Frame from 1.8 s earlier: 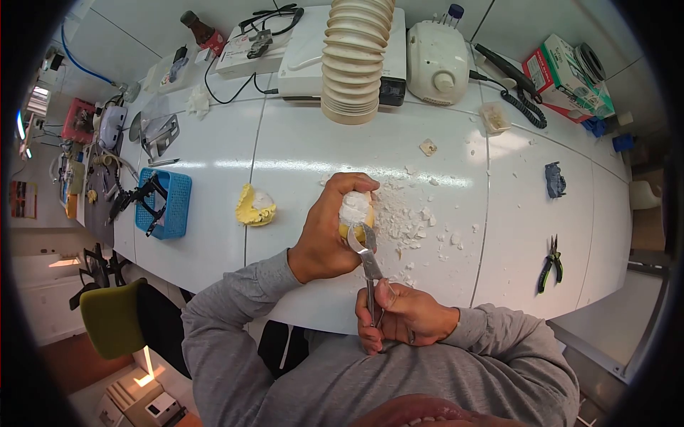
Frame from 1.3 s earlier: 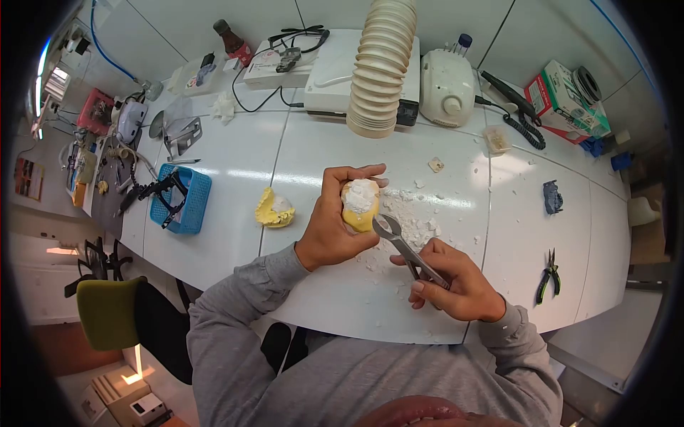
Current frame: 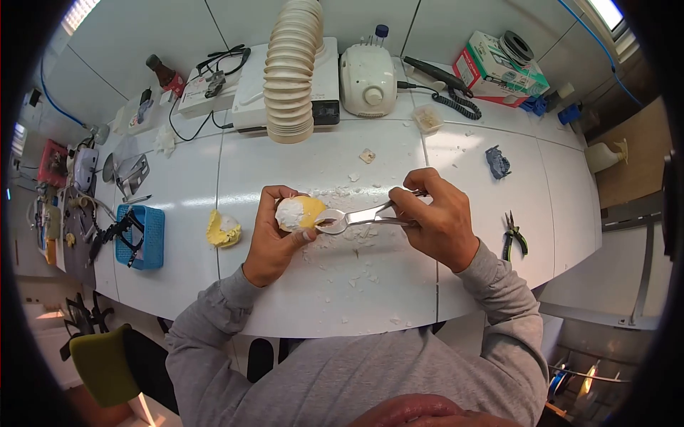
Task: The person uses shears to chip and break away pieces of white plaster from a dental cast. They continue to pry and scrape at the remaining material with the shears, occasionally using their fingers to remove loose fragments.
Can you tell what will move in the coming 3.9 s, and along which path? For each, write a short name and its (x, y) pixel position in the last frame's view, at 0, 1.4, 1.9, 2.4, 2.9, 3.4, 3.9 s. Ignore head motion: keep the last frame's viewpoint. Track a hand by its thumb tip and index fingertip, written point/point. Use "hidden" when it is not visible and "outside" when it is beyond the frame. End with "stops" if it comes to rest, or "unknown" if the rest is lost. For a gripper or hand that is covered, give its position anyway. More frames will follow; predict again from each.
yellow dental cast with white plaster base: (299, 213) (307, 222) (306, 221) (303, 222) (303, 223) stops
left hand: (317, 233)/(296, 196) (327, 248)/(314, 204) (331, 248)/(313, 205) (331, 245)/(310, 208) (332, 247)/(310, 209) stops
right hand: (402, 213)/(394, 194) (395, 215)/(371, 184) (399, 216)/(367, 190) (401, 220)/(356, 205) (398, 223)/(356, 206) (399, 222)/(352, 210) (397, 222)/(352, 211)

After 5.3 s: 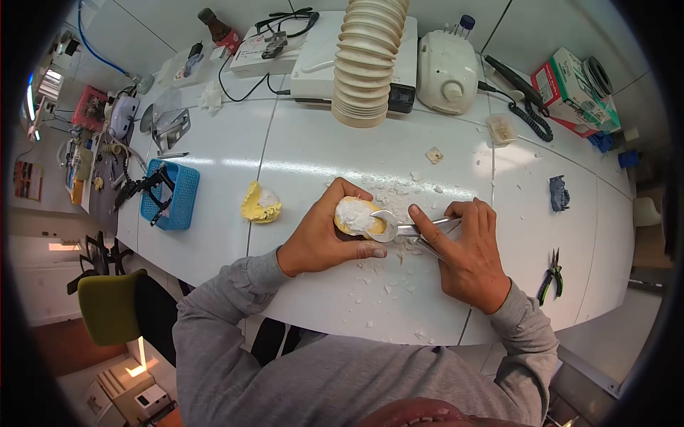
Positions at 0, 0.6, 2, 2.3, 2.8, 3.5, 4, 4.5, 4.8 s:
right hand: (453, 246)/(410, 212) (450, 255)/(409, 216) (442, 252)/(397, 223) (442, 250)/(395, 221) (437, 250)/(396, 221) (445, 254)/(403, 218) (450, 260)/(404, 221) (450, 249)/(436, 213) (442, 249)/(427, 218)

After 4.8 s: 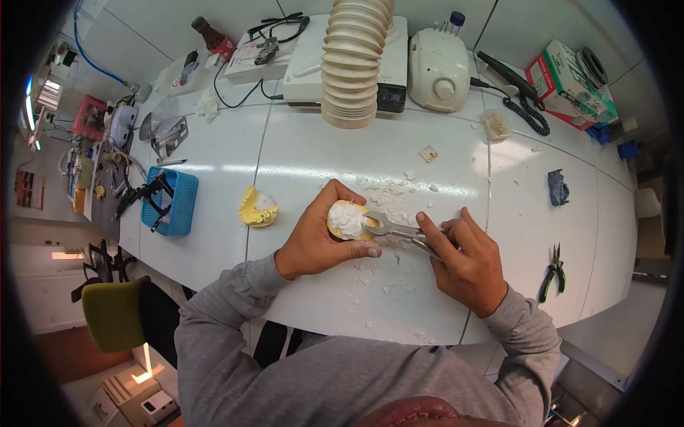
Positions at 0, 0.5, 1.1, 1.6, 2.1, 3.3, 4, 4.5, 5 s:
steel plaster shears: (407, 232) (407, 232) (402, 235) (401, 238) (404, 239) (432, 212) (415, 227) (408, 221) (406, 223)
left hand: (379, 255)/(360, 205) (378, 259)/(359, 210) (376, 258)/(358, 212) (375, 256)/(357, 211) (375, 253)/(358, 212) (370, 246)/(354, 201) (359, 237)/(341, 186) (367, 255)/(351, 186) (366, 243)/(349, 185)
right hand: (439, 247)/(422, 217) (444, 251)/(415, 221) (440, 250)/(406, 225) (438, 248)/(403, 223) (437, 246)/(408, 221) (446, 237)/(441, 201) (436, 249)/(422, 216) (441, 243)/(416, 217) (439, 248)/(410, 221)

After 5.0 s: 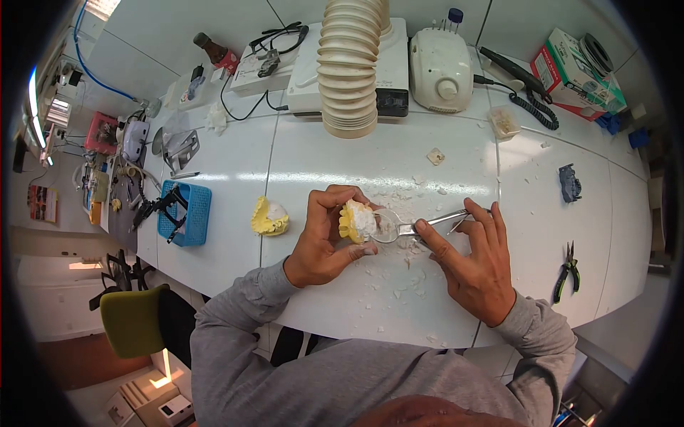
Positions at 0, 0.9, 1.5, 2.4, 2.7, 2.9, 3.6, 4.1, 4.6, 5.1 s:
yellow dental cast with white plaster base: (357, 221) (350, 227) (351, 235) (353, 233) (353, 234) (352, 233) (351, 218) (361, 218) (369, 227) (355, 218)
steel plaster shears: (414, 228) (406, 236) (406, 246) (409, 247) (409, 247) (407, 246) (451, 216) (441, 230) (413, 232) (439, 231)
left hand: (374, 250)/(354, 193) (373, 258)/(365, 198) (374, 263)/(371, 211) (374, 259)/(369, 216) (376, 258)/(369, 217) (375, 256)/(368, 215) (349, 224)/(372, 176) (349, 209)/(376, 187) (370, 242)/(386, 201) (365, 240)/(371, 188)
right hand: (448, 252)/(416, 226) (448, 252)/(412, 234) (446, 257)/(407, 239) (435, 258)/(408, 234) (435, 256)/(408, 232) (436, 258)/(407, 233) (462, 242)/(460, 221) (459, 256)/(444, 219) (445, 254)/(420, 224) (458, 261)/(441, 219)

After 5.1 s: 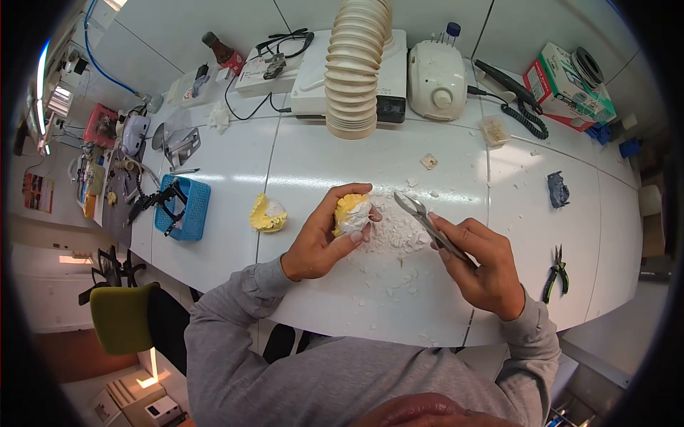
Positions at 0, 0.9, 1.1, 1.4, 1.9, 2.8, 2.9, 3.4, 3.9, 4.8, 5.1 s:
yellow dental cast with white plaster base: (353, 215) (349, 201) (355, 205) (357, 206) (359, 208) (370, 228) (370, 228) (369, 221) (346, 192) stops
steel plaster shears: (432, 228) (398, 258) (397, 256) (398, 255) (398, 257) (393, 280) (392, 279) (392, 275) (391, 256) (392, 251) (393, 245)
left hand: (361, 235)/(368, 188) (353, 215)/(359, 177) (361, 225)/(365, 185) (361, 223)/(368, 188) (362, 229)/(370, 195) (372, 251)/(383, 217) (372, 250)/(382, 217) (373, 245)/(379, 207) (339, 199)/(352, 177) (330, 195)/(345, 173) (332, 197)/(342, 172)
right hand: (449, 257)/(434, 216) (423, 289)/(398, 255) (422, 286)/(397, 251) (423, 286)/(399, 250) (426, 286)/(399, 252) (397, 288)/(375, 272) (393, 290)/(372, 274) (384, 287)/(375, 288) (402, 306)/(379, 267) (408, 299)/(385, 270) (407, 289)/(393, 264)

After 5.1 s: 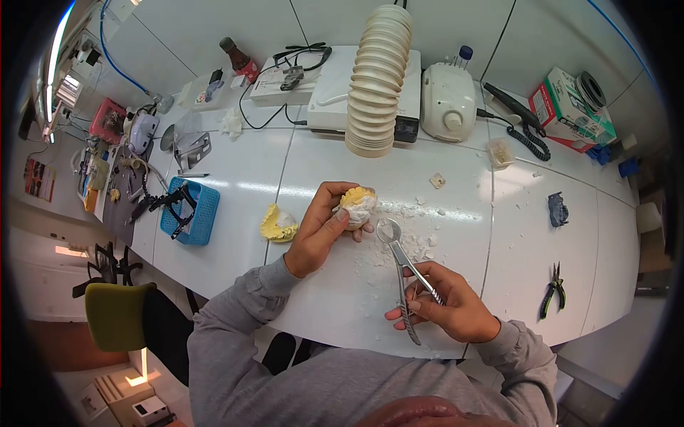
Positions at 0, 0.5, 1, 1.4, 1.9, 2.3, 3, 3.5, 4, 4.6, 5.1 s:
yellow dental cast with white plaster base: (358, 206) (356, 210) (360, 207) (366, 215) (367, 217) (370, 219) (375, 228) (374, 231) (376, 233) (374, 233) (372, 228)
steel plaster shears: (402, 259) (396, 265) (406, 266) (393, 277) (393, 272) (392, 276) (385, 286) (384, 289) stops
left hand: (346, 211)/(356, 187) (348, 217)/(358, 179) (357, 222)/(363, 177) (357, 220)/(373, 184) (359, 224)/(374, 189) (363, 228)/(379, 200) (368, 234)/(386, 213) (367, 238)/(385, 217) (369, 242)/(385, 219) (369, 243)/(382, 219) (365, 233)/(383, 212)
right hand: (414, 301)/(401, 277) (415, 308)/(399, 281) (424, 314)/(415, 294) (423, 321)/(398, 299) (421, 318)/(404, 299) (412, 313)/(403, 302) (397, 322)/(389, 311) (385, 312)/(367, 317) (384, 308)/(366, 324) (375, 309)/(377, 332) (375, 309)/(376, 326)

